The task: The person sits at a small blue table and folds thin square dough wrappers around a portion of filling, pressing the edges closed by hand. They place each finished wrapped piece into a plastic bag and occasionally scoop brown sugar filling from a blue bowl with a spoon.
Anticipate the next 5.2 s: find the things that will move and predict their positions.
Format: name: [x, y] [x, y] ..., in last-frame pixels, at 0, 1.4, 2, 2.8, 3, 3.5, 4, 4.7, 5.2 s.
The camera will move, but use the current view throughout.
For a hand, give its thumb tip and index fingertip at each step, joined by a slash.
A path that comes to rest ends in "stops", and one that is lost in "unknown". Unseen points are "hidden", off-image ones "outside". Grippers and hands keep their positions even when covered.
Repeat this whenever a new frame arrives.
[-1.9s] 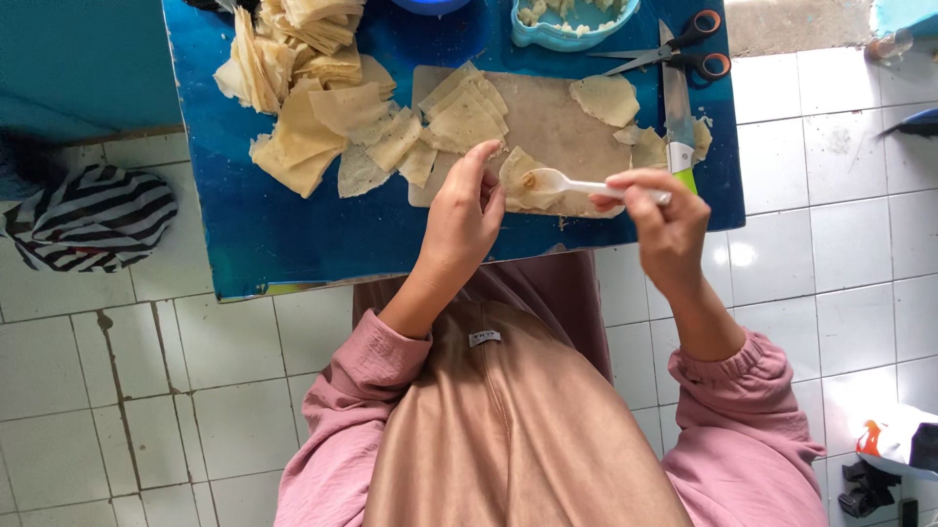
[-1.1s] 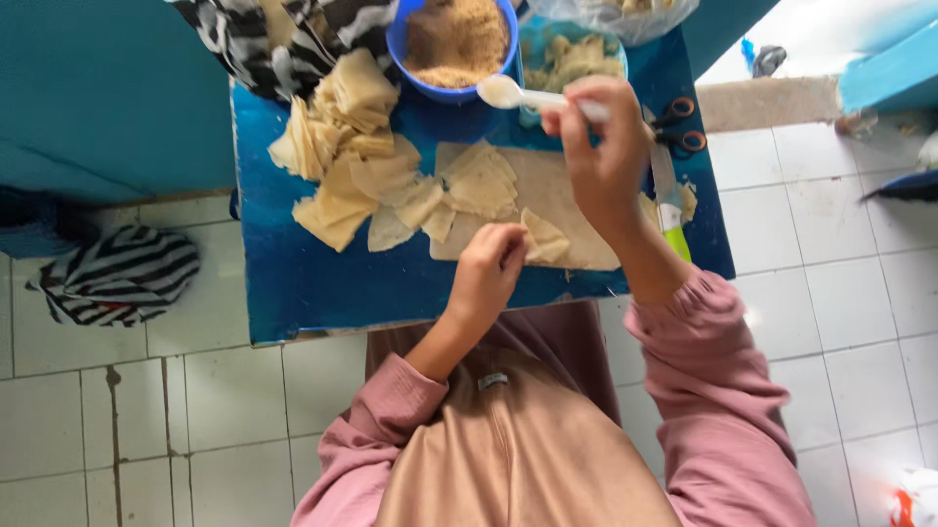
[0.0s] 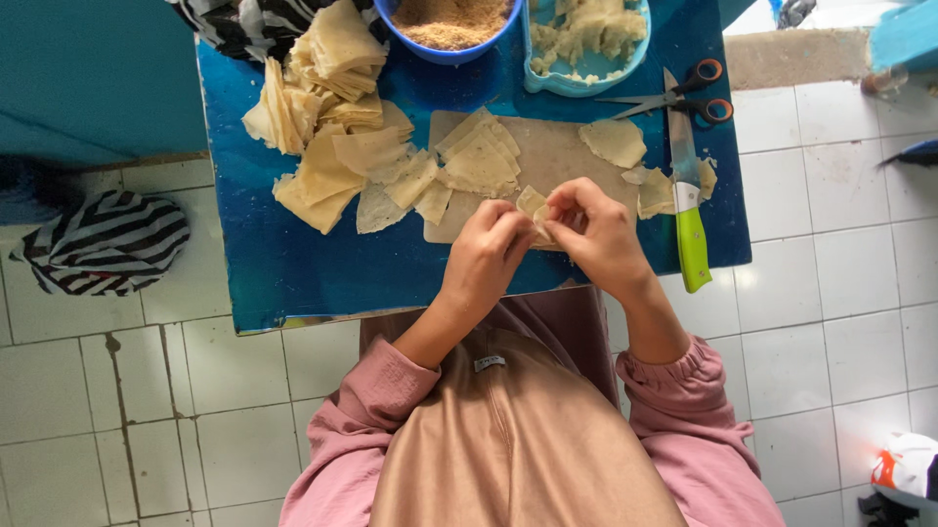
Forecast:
thin dough wrapper: [536, 217] [530, 220] [526, 212] [529, 213] [528, 208] [525, 186] hidden hidden hidden
thin dough wrapper: hidden hidden hidden [481, 158] [481, 158] [481, 158] [481, 158] [481, 155] [542, 195]
left hand: [531, 236]/[526, 221] [508, 242]/[510, 216] [507, 221]/[501, 212] [504, 226]/[514, 205] [497, 230]/[512, 197] [486, 184]/[508, 139] [465, 111]/[449, 112] [472, 140]/[465, 133] [530, 191]/[510, 189]
right hand: [550, 222]/[554, 204] [521, 247]/[524, 235] [527, 228]/[521, 222] [531, 218]/[532, 210] [541, 221]/[531, 204] [539, 196]/[535, 178] [619, 5]/[627, 10] [529, 194]/[520, 183] [558, 44]/[566, 11]

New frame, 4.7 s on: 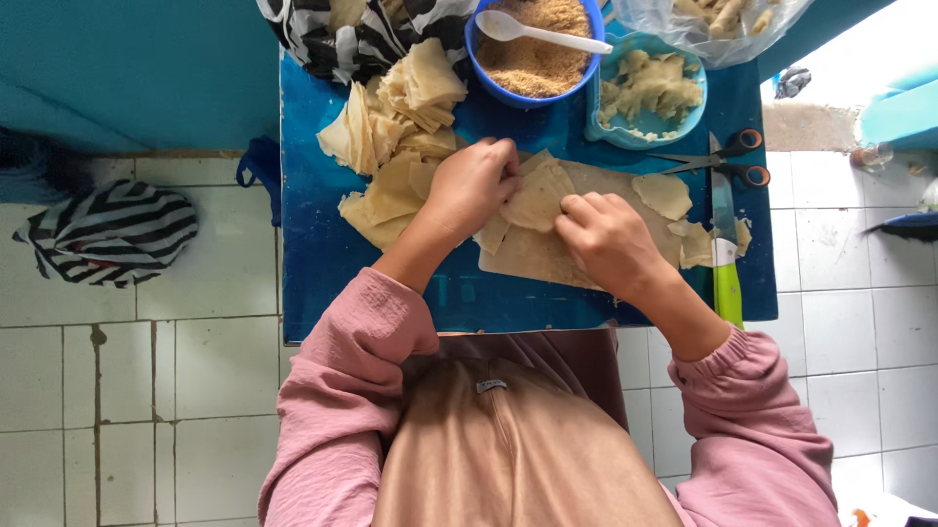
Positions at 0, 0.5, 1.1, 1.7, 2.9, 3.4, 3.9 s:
white plastic spoon: [539, 32] [539, 32] [529, 32] [530, 21] [545, 34] [616, 128] [607, 262]
thin dough wrapper: [538, 199] [587, 241] [590, 239] [595, 238] [563, 243] stops
left hand: [517, 180]/[511, 173] [567, 233]/[548, 229] [555, 242]/[557, 228] [569, 248]/[563, 235] [534, 240]/[534, 220] [529, 252]/[525, 224] [534, 247]/[529, 216]
right hand: [570, 237]/[563, 226] [616, 105]/[627, 78] [557, 13]/[557, 13] [532, 14]/[532, 12] outside/[551, 11] [665, 112]/[644, 115] [624, 269]/[615, 256]

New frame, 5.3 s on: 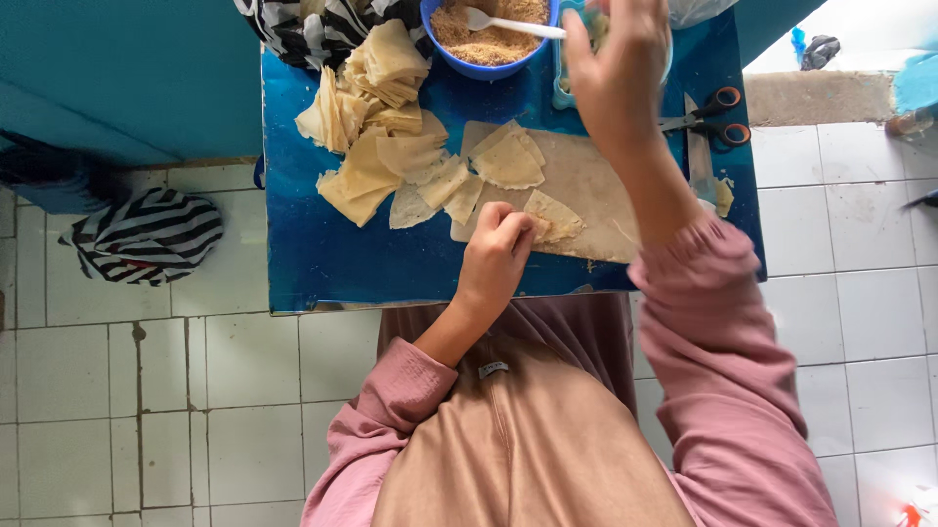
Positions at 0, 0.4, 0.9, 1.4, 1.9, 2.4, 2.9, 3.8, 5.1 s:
thin dough wrapper: [551, 220] [547, 223] [543, 220] [541, 216] [534, 212] [532, 212] [532, 210] [539, 202] [539, 216]
left hand: [532, 229]/[528, 222] [540, 229]/[532, 225] [537, 231]/[528, 203] [530, 241]/[533, 226] [529, 246]/[527, 227] [528, 250]/[527, 228] [526, 217]/[521, 208] [532, 198]/[528, 185] [532, 230]/[535, 205]

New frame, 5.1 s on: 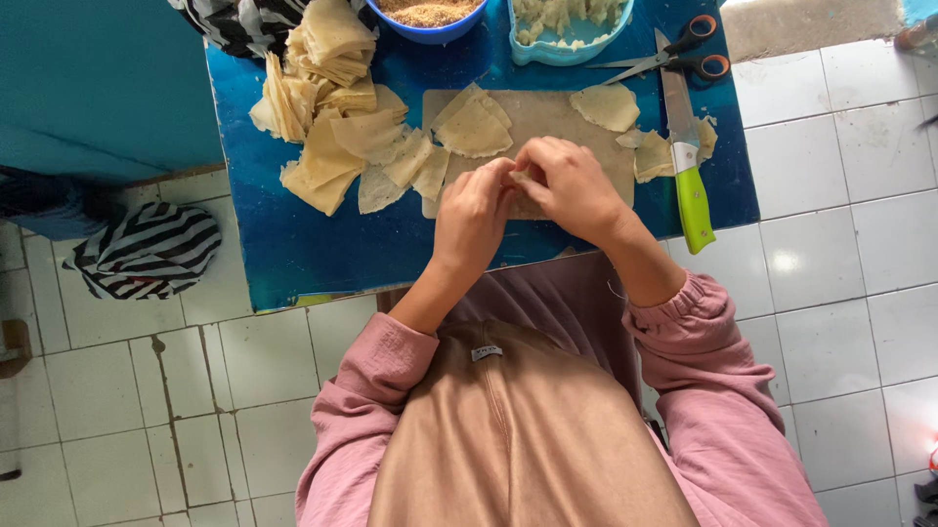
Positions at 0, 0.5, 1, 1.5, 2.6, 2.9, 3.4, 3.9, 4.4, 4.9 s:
white plastic spoon: outside outside outside outside outside outside outside [543, 180] [555, 172] [552, 120]
thin dough wrapper: [473, 124] [473, 124] [473, 124] [473, 124] [518, 153] [525, 155] [508, 169] stops
left hand: [512, 193]/[511, 166] [495, 200]/[505, 171] [460, 119]/[454, 117] [468, 112]/[463, 107] [490, 169]/[493, 160] [503, 171]/[505, 158] [499, 180]/[487, 173] [485, 180]/[477, 174] [490, 182]/[484, 173] [504, 187]/[498, 184]
right hand: [518, 183]/[524, 174] [529, 189]/[520, 169] [523, 171]/[515, 154] unknown

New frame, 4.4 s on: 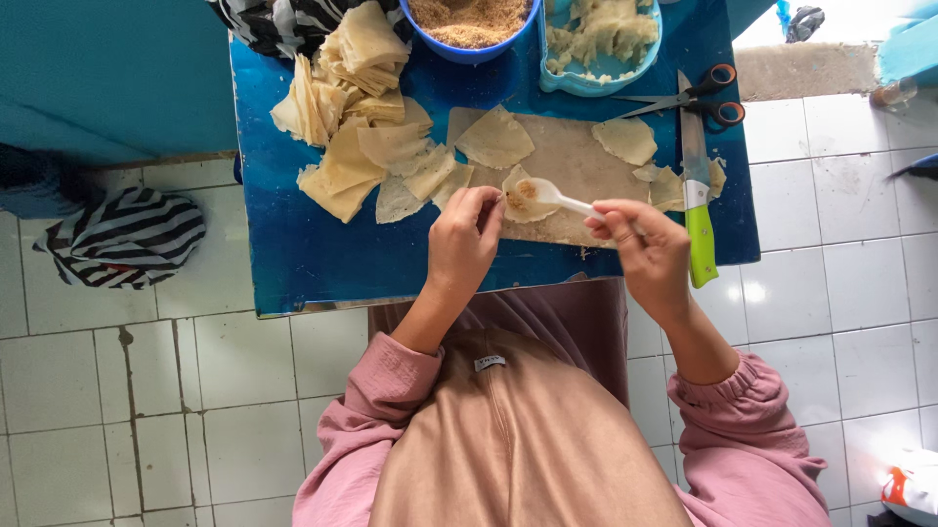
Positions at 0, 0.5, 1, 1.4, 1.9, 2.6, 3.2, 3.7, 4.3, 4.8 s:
white plastic spoon: [575, 203] [579, 156] [485, 1] stops
left hand: [502, 204]/[497, 195] [516, 210]/[510, 207] [516, 208]/[508, 204] [519, 214]/[510, 206] [509, 218]/[509, 197] [500, 220]/[502, 210] [501, 222]/[492, 215] [498, 219]/[500, 205] [479, 222]/[491, 182] [493, 221]/[503, 201]
right hand: [610, 214]/[597, 204] [645, 158]/[624, 157] unknown

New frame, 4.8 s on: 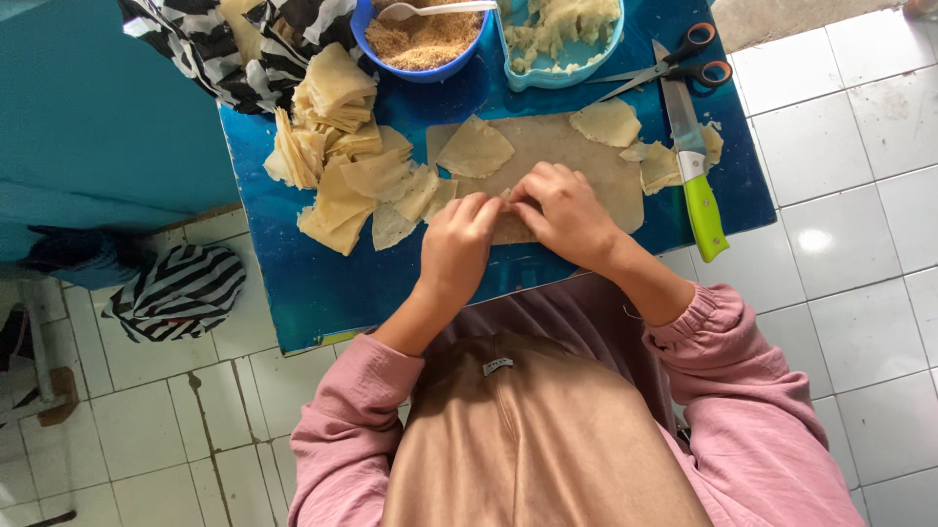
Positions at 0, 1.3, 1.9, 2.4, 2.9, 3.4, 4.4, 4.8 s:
white plastic spoon: [434, 9] [434, 9] [434, 9] outside outside [506, 3] [542, 178] [491, 19]
thin dough wrapper: [506, 202] [555, 27] hidden hidden hidden hidden hidden hidden
thin dough wrapper: [473, 148] [473, 148] [472, 136] [504, 159] [506, 156] [503, 161] [494, 165] [501, 167]
left hand: [492, 219]/[498, 197] [480, 150]/[460, 140] [499, 155]/[486, 137] [515, 167]/[511, 145] [506, 169]/[510, 142] [498, 166]/[499, 150] [484, 174]/[474, 149] [496, 172]/[490, 154]
right hand: [517, 207]/[517, 199] [569, 42]/[580, 35] [539, 159]/[534, 157] outside outside outside [560, 177]/[549, 171] outside/[524, 5]

